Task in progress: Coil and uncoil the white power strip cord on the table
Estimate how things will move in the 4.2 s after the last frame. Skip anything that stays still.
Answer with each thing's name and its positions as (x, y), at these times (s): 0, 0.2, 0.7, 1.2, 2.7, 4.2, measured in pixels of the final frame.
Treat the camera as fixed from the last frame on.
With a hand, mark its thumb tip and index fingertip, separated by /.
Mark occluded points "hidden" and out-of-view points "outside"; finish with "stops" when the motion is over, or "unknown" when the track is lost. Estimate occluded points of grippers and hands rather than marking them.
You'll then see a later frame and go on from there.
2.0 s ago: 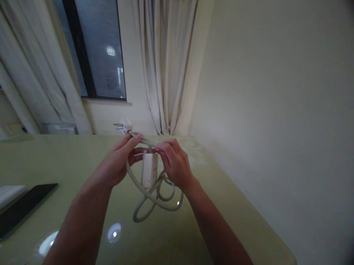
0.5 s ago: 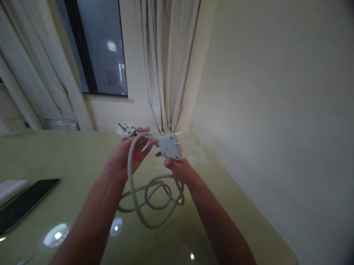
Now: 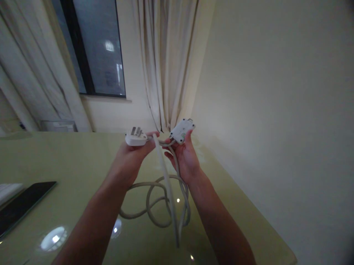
white power strip with cord: (169, 158) (171, 154) (169, 155) (153, 160) (188, 163) (170, 165)
left hand: (158, 139)/(156, 134) (157, 136)/(154, 135) (151, 136)/(150, 136) (111, 137)/(107, 131) (126, 135)/(130, 132) (173, 173)/(165, 179)
right hand: (189, 127)/(168, 139) (172, 139)/(168, 139) (158, 147)/(164, 139) (142, 170)/(148, 156) (210, 127)/(218, 139) (165, 150)/(168, 150)

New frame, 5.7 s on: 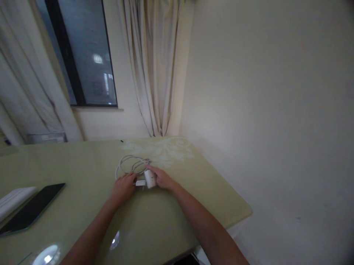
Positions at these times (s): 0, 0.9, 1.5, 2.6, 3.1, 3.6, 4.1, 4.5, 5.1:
white power strip with cord: (142, 174) (121, 170) (119, 166) (119, 169) (119, 169) (119, 169) (122, 170) (124, 172) (128, 154)
left hand: (133, 184)/(136, 183) (119, 191)/(119, 176) (123, 177)/(130, 169) (144, 194)/(156, 181) (143, 193)/(156, 181) (139, 185)/(149, 176) unknown
right hand: (154, 177)/(144, 166) (152, 182)/(145, 177) (150, 184)/(145, 179) (144, 199)/(135, 193) (145, 199)/(137, 192) (143, 197)/(136, 186) (141, 197)/(137, 185) (142, 192)/(138, 181) (149, 175)/(149, 169)

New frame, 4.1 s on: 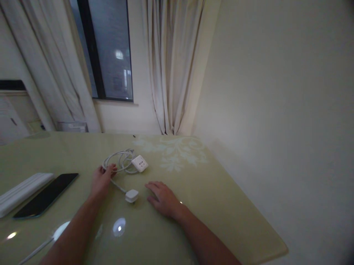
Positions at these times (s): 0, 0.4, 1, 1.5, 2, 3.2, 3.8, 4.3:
white power strip with cord: (131, 168) (133, 170) (138, 153) (149, 154) (149, 155) (152, 150) (166, 145) (157, 145)
right hand: (148, 199)/(144, 185) (149, 195)/(146, 182) (158, 178)/(158, 170) (155, 149)/(154, 158) (153, 156)/(156, 149) (151, 149)/(154, 138) (152, 148)/(158, 130) (171, 139)/(172, 137)

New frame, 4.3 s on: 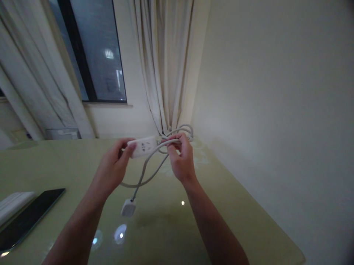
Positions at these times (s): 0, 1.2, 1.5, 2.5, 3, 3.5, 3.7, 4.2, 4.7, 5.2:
white power strip with cord: (152, 151) (165, 160) (158, 166) (166, 175) (166, 176) (164, 181) (165, 178) (166, 177) (110, 151) (131, 162)
left hand: (134, 143)/(134, 144) (127, 140)/(151, 142) (139, 149)/(154, 149) (155, 156)/(153, 157) (156, 156)/(155, 160) (147, 149)/(152, 159) (151, 149)/(151, 153) (160, 157)/(160, 150) (96, 139)/(86, 134) (115, 146)/(111, 131)
right hand: (168, 143)/(169, 141) (183, 153)/(174, 138) (170, 160)/(157, 150) (171, 141)/(164, 145) (175, 137)/(166, 142) (170, 141)/(163, 140) (172, 138)/(166, 140) (172, 135)/(167, 138) (156, 157)/(156, 158) (165, 149)/(162, 146)

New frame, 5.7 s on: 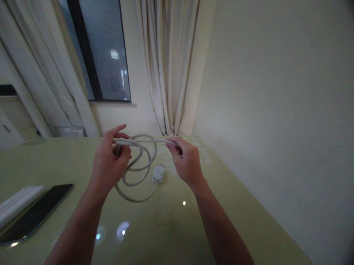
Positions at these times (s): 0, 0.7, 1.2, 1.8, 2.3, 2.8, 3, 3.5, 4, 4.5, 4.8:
white power strip with cord: (141, 165) (152, 163) (161, 162) (154, 178) (141, 171) (148, 191) (151, 190) (165, 170) (169, 169) (174, 164) (169, 166)
left hand: (131, 145)/(129, 129) (150, 162)/(152, 148) (142, 156)/(125, 156) (150, 144)/(156, 140) (124, 134)/(131, 132) (148, 142)/(154, 138) (153, 144)/(158, 139) (127, 149)/(129, 145) (121, 162)/(123, 159) (168, 155)/(166, 150) (167, 154)/(170, 148)
right hand: (167, 144)/(165, 143) (161, 146)/(152, 141) (182, 134)/(185, 145) (161, 147)/(165, 144) (165, 146)/(170, 140) (151, 156)/(163, 137) (153, 154)/(160, 142) (185, 132)/(190, 126) (204, 134)/(194, 125) (198, 136)/(183, 135) (199, 135)/(180, 133)

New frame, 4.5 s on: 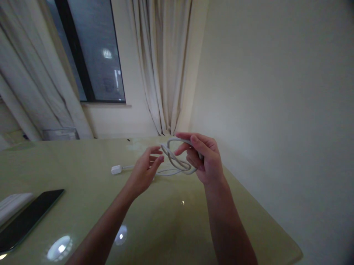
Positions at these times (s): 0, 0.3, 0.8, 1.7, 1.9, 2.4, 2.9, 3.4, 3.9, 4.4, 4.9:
white power strip with cord: (169, 163) (164, 166) (159, 166) (147, 178) (145, 171) (151, 181) (151, 185) (158, 176) (171, 170) (172, 173) (173, 175)
left hand: (163, 155)/(161, 150) (162, 153)/(165, 147) (159, 155)/(164, 151) (151, 156)/(148, 140) (138, 146)/(128, 128) (149, 153)/(148, 136) (137, 143)/(128, 129) (146, 148)/(140, 146) (168, 201)/(167, 196) (168, 210)/(164, 201) (174, 185)/(170, 183)
right hand: (191, 135)/(177, 133) (193, 133)/(174, 132) (164, 145)/(160, 151) (154, 154)/(149, 153) (157, 153)/(154, 149) (151, 158)/(144, 160) (146, 157)/(141, 151) (165, 137)/(161, 134) (184, 128)/(181, 126) (186, 127)/(184, 126) (187, 126)/(184, 126)

